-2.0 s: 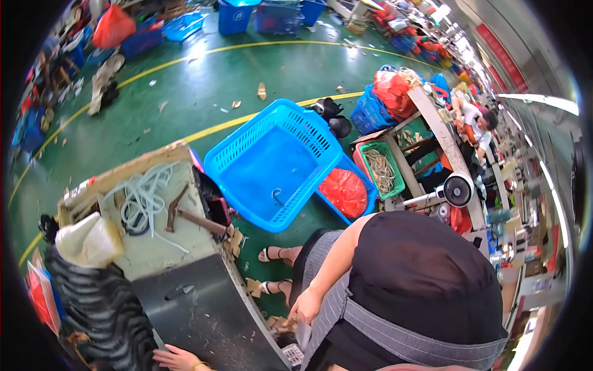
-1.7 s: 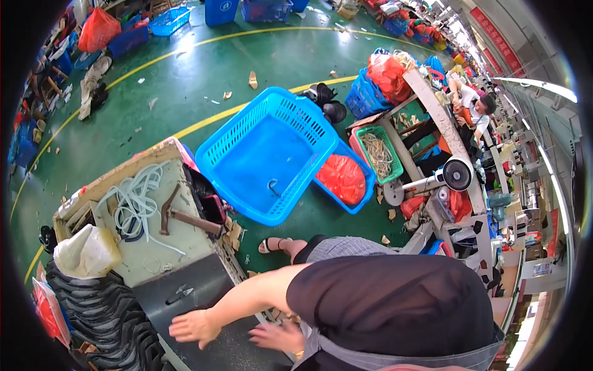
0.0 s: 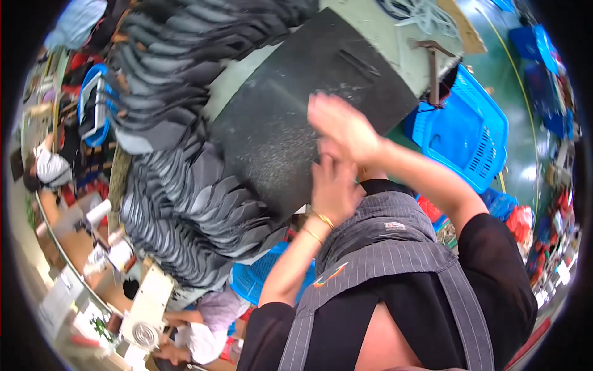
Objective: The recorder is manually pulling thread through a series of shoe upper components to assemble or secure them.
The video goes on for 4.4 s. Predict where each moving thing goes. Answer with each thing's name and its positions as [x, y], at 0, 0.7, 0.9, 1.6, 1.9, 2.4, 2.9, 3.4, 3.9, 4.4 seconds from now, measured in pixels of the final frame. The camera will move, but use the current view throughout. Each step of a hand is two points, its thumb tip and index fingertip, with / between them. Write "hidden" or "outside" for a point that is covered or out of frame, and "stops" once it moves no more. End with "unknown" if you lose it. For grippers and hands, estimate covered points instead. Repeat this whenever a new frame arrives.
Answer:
left hand: [346, 183]/[341, 166] [363, 205]/[361, 183] [287, 84]/[266, 74] [280, 80]/[268, 61] [333, 191]/[328, 165] [336, 204]/[337, 191] [282, 214]/[286, 199] [363, 191]/[372, 184] [346, 169]/[345, 158] [310, 205]/[322, 208]
right hand: [322, 158]/[314, 126] [278, 111]/[279, 71] [323, 176]/[321, 130] [316, 195]/[313, 147] [291, 130]/[301, 87] [311, 171]/[317, 130] [323, 214]/[293, 189] [323, 157]/[318, 120] [337, 156]/[337, 119] [337, 174]/[333, 165]

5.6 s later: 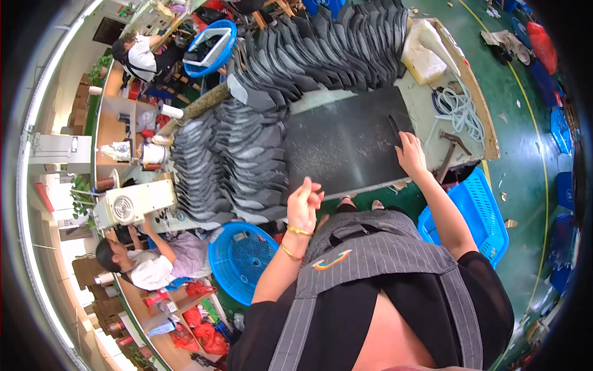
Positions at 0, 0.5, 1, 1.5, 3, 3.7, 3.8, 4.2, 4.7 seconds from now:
black thread snips: [395, 129] [412, 127] [426, 125] [426, 125] [426, 125] [426, 125] [426, 125] [410, 126] [414, 116]
stack of black and grey shoe uppers: [315, 56] [315, 56] [316, 59] [307, 59] [323, 101] [332, 124] [338, 120] [342, 119] [339, 125]
left hand: [303, 180]/[316, 186] [232, 116]/[225, 116] [242, 103]/[244, 97] [237, 106]/[243, 101] [274, 173]/[276, 158] [310, 213]/[302, 189] [307, 211]/[302, 186] [342, 182]/[345, 175] [352, 177]/[356, 173]
right hand: [397, 149]/[399, 139] [409, 108]/[418, 99] [389, 73]/[395, 81] [385, 76]/[383, 76] [390, 84]/[386, 73] [372, 137]/[375, 124] [364, 146]/[365, 132] [407, 125]/[410, 122] [407, 119]/[408, 115]

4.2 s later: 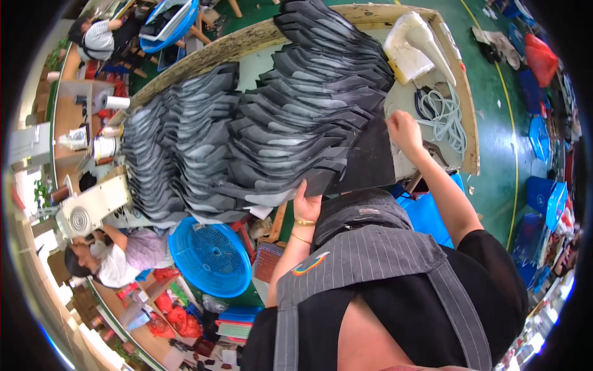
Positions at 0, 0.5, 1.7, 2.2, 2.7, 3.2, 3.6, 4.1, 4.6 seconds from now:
black thread snips: [390, 124] [398, 119] [334, 149] [215, 145] [365, 247] [337, 223] [325, 179] [329, 175] [261, 191]
stack of black and grey shoe uppers: [310, 111] [307, 115] [308, 127] stops
white thread: hidden hidden [140, 102] [156, 136] [264, 205] [217, 204] [222, 173] [224, 167] [219, 166]
left hand: [305, 182]/[308, 174] [316, 174]/[321, 170] [143, 103]/[141, 103] [176, 156]/[179, 156] [319, 264]/[321, 256] [278, 237]/[280, 235] [260, 198]/[261, 196] [257, 188]/[255, 187] [248, 188]/[239, 185]
right hand: [387, 124]/[392, 121] [390, 121]/[392, 117] [323, 129]/[323, 129] [216, 165]/[213, 158] [345, 261]/[350, 259] [324, 233]/[325, 233] [313, 184]/[319, 182] [318, 178]/[325, 172] [266, 198]/[270, 189]

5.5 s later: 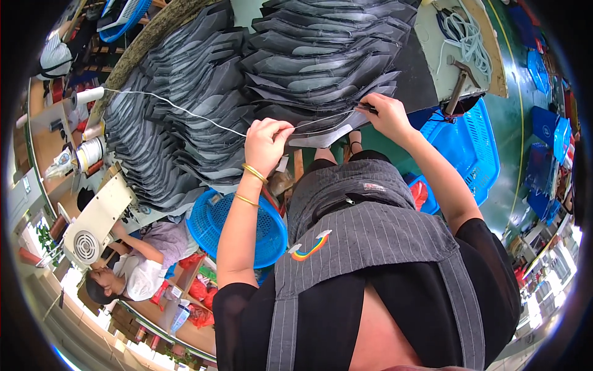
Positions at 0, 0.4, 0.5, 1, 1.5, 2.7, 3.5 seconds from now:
black thread snips: [367, 109] [364, 93] [352, 98] [347, 123] [375, 100] [407, 114] [368, 83]
white thread: [227, 130] [222, 111] [217, 112] [243, 136] [242, 119] [268, 100] [223, 102]
left hand: [292, 131]/[290, 129] [289, 111]/[281, 112] [285, 113]/[274, 116] [319, 141]/[311, 140] [304, 124]/[302, 122] [376, 118]/[371, 113] [288, 108]/[285, 109]
right hand: [361, 111]/[362, 104] [356, 100]/[363, 89] [342, 113]/[351, 98] [334, 132]/[339, 125] [366, 104]/[369, 95] [381, 119]/[385, 120] [358, 89]/[360, 80]

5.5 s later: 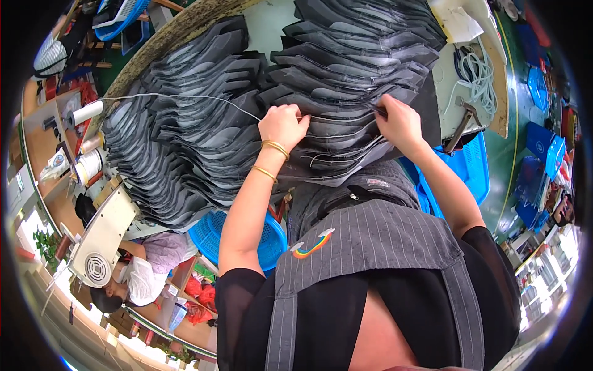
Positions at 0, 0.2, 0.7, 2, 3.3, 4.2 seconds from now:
black thread snips: [380, 110] [333, 119] [379, 139] [369, 117] [377, 96] [400, 112]
white thread: [236, 107] [227, 101] [279, 135] [264, 126] [245, 94] [252, 99]
left hand: [307, 117]/[296, 119] [293, 121]/[280, 117] [371, 149]/[359, 142] [343, 128]/[333, 126] [314, 106]/[312, 103] [321, 108]/[319, 103]
right hand: [370, 117]/[378, 108] [335, 126]/[342, 114] [370, 143]/[368, 139] [361, 126]/[366, 120] [388, 104]/[382, 95] [396, 116]/[393, 105]

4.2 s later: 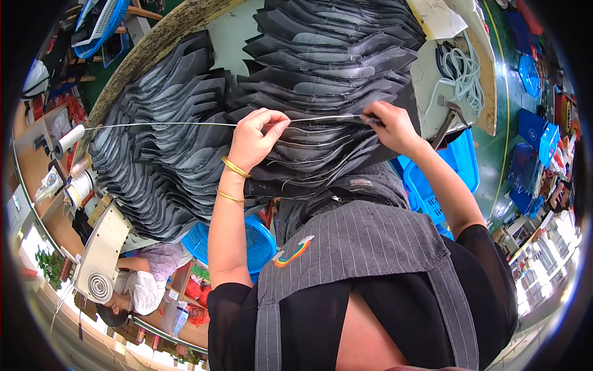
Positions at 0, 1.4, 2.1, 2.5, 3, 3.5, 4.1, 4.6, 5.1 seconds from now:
black thread snips: [372, 120] [373, 129] [372, 83] [286, 96] [383, 95] [380, 69] [363, 82] [384, 62] [314, 63]
white thread: [218, 123] [268, 144] [213, 115] [191, 101] [259, 103] [224, 84] [244, 102] [225, 82] [205, 71]
left hand: [286, 125]/[284, 120] [363, 141]/[350, 134] [286, 94]/[279, 95] [266, 99]/[257, 95] [344, 105]/[341, 102] [298, 76]/[289, 77] [335, 94]/[325, 89] [304, 79]/[300, 79] [284, 65]/[273, 58]
right hand: [368, 124]/[364, 113] [362, 138]/[362, 129] [362, 88]/[370, 79] [294, 101]/[304, 92] [367, 99]/[369, 95] [373, 73]/[385, 69] [355, 87]/[355, 86] [373, 65]/[380, 61] [323, 71]/[331, 59]

